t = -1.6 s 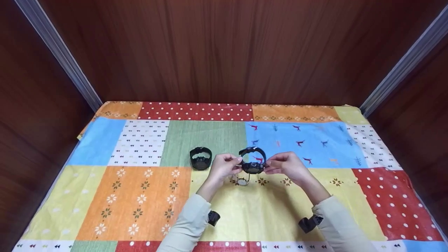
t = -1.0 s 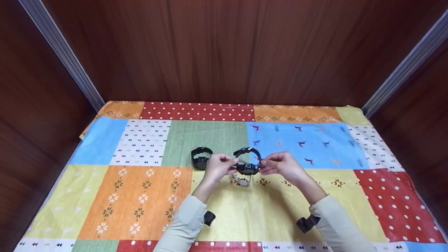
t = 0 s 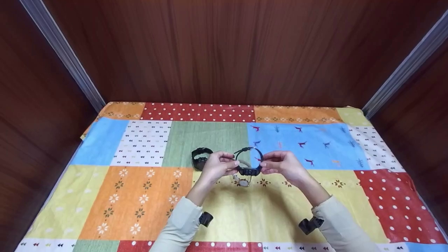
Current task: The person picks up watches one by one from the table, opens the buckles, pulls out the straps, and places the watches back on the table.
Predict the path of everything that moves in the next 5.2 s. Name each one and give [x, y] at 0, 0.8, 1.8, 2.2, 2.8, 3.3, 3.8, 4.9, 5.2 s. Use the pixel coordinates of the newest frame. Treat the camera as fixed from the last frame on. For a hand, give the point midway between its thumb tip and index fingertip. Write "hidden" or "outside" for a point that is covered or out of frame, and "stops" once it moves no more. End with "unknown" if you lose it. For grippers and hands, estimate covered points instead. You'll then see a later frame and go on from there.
black digital sports watch: [249, 166] [249, 169] [250, 173] stops
left hand: [240, 158] [244, 164] [253, 162] [255, 164] [253, 164] [250, 164] stops
right hand: [264, 160] [264, 167] [257, 163] [256, 165] [258, 165] [259, 163] [261, 164] [256, 166] [255, 166]

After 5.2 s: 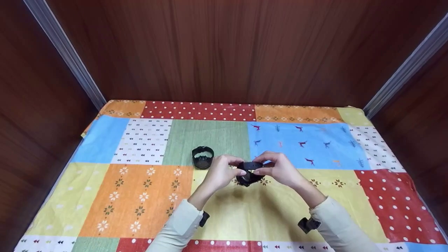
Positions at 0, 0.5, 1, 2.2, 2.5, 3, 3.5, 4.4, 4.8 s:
right hand: [256, 165] [257, 165] [259, 164] [266, 164] [265, 164] stops

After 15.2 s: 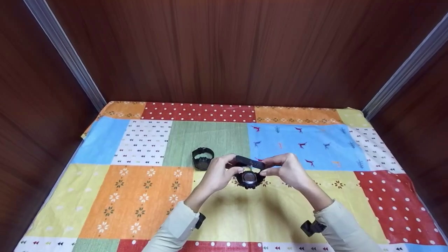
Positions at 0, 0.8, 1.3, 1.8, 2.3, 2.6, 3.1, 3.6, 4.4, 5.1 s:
left hand: [247, 163] [245, 163] [244, 163] [241, 162] [241, 163] [242, 163] [242, 162] [237, 159] [239, 155] [241, 156]
right hand: [262, 166] [264, 166] [265, 165] [267, 165] [268, 165] [270, 164] [272, 163] [276, 161] [274, 159] [271, 163]

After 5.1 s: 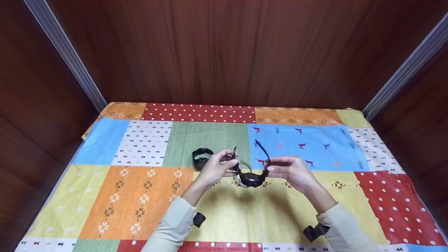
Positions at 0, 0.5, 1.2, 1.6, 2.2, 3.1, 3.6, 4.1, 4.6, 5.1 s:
black digital sports watch: [252, 176] [252, 176] [263, 172] [273, 173] stops
left hand: [241, 156] [242, 157] [255, 154] [264, 157] [268, 162] [268, 161] [261, 159] [251, 157] [243, 156] [236, 158]
right hand: [271, 163] [269, 165] [279, 161] [289, 163] [293, 166] [295, 167] [296, 162] [287, 158] [278, 159] [267, 159]

